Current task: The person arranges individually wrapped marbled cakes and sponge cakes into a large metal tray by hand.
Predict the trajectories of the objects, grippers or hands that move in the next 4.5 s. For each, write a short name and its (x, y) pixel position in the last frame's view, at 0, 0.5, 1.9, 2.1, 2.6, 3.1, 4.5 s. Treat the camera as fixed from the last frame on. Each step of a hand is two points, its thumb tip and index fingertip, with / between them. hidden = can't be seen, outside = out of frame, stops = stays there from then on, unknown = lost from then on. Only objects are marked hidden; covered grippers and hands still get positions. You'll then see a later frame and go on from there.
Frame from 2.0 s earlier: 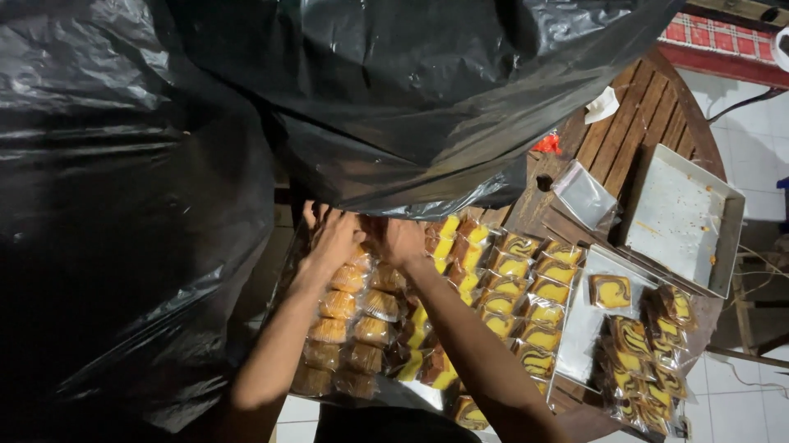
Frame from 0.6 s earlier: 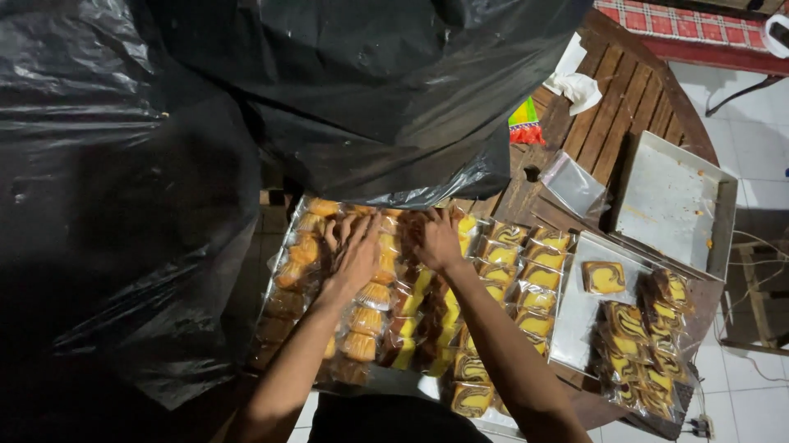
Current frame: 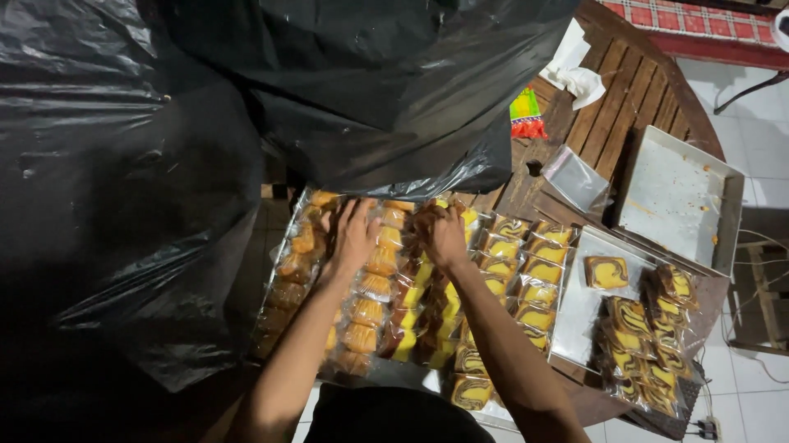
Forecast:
left hand: (377, 218)/(374, 201) (366, 206)/(367, 199) (330, 304)/(310, 273) (339, 308)/(303, 277) (325, 314)/(310, 289) (330, 296)/(309, 268) (344, 273)/(335, 247)
right hand: (418, 245)/(418, 228) (421, 230)/(424, 208) (412, 242)/(423, 213) (386, 296)/(405, 262) (381, 312)/(375, 298) (374, 307)/(372, 291) (391, 284)/(394, 259)

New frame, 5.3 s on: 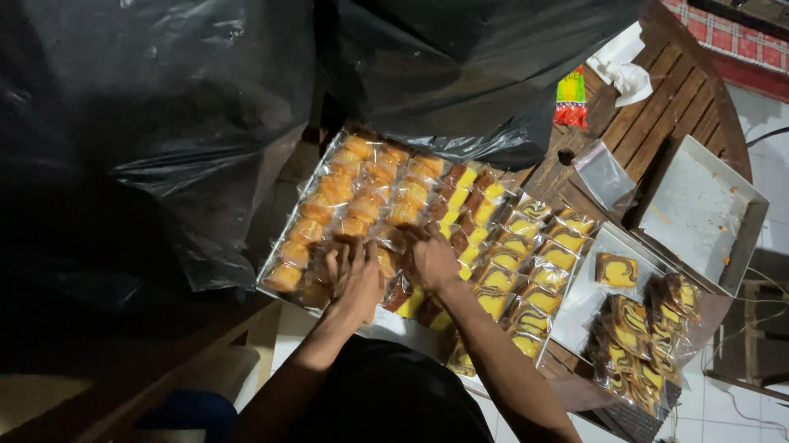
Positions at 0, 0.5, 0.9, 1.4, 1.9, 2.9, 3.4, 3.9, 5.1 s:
left hand: (379, 275)/(373, 245) (379, 271)/(377, 252) (365, 293)/(359, 275) (356, 326)/(357, 298) (354, 323)/(353, 297) (340, 293)/(320, 266) (330, 317)/(303, 284) (316, 314)/(280, 287) (299, 291)/(270, 270)
right hand: (415, 277)/(417, 256) (413, 265)/(412, 244) (391, 296)/(392, 277) (375, 310)/(375, 285) (382, 307)/(383, 287) (373, 268)/(380, 264) (354, 301)/(365, 283) (357, 271)/(368, 258) (345, 210)/(349, 221)

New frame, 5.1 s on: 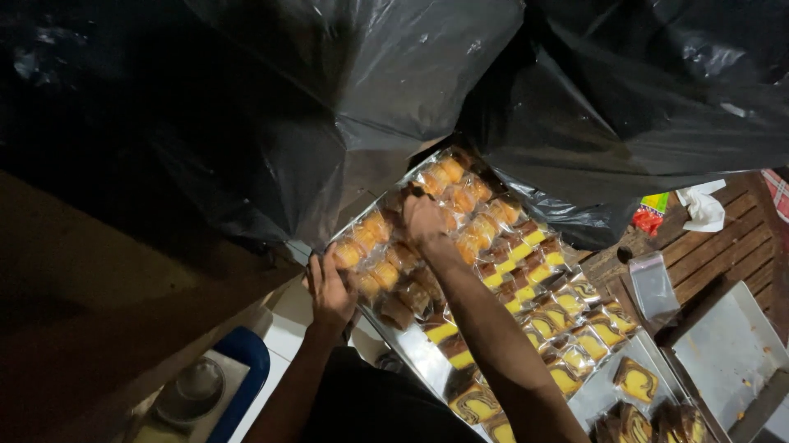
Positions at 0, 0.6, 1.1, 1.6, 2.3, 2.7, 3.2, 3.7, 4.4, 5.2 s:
left hand: (350, 275)/(334, 245) (349, 272)/(329, 246) (367, 267)/(340, 234) (358, 263)/(347, 232) (360, 271)/(336, 239) (359, 264)/(341, 234) (359, 262)/(341, 235) (357, 258)/(340, 237) (379, 290)/(346, 251) (377, 298)/(348, 259)
right hand: (410, 218)/(409, 230) (382, 243)/(398, 222) (387, 235)/(398, 227) (410, 211)/(416, 214) (417, 230)/(429, 204) (441, 210)/(443, 209) (428, 212)/(430, 207) (402, 198)/(396, 204) (468, 232)/(475, 222) (473, 253)/(471, 258)

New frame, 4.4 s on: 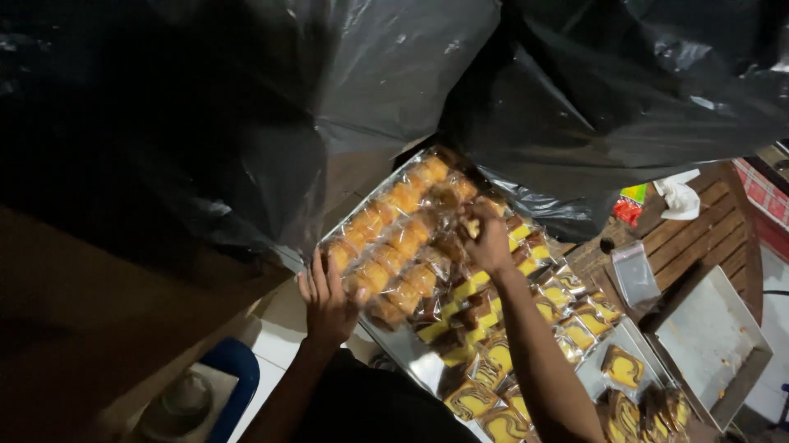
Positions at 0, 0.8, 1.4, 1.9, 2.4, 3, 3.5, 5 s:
left hand: (365, 293)/(330, 255) (364, 301)/(333, 264) (474, 384)/(457, 309) (503, 367)/(478, 370) (448, 344)/(446, 342) outside outside (313, 409)/(324, 391)
right hand: (452, 231)/(459, 220) (457, 252)/(455, 257) (500, 366)/(579, 335) (514, 363)/(491, 355) (543, 424)/(544, 422) outside outside outside

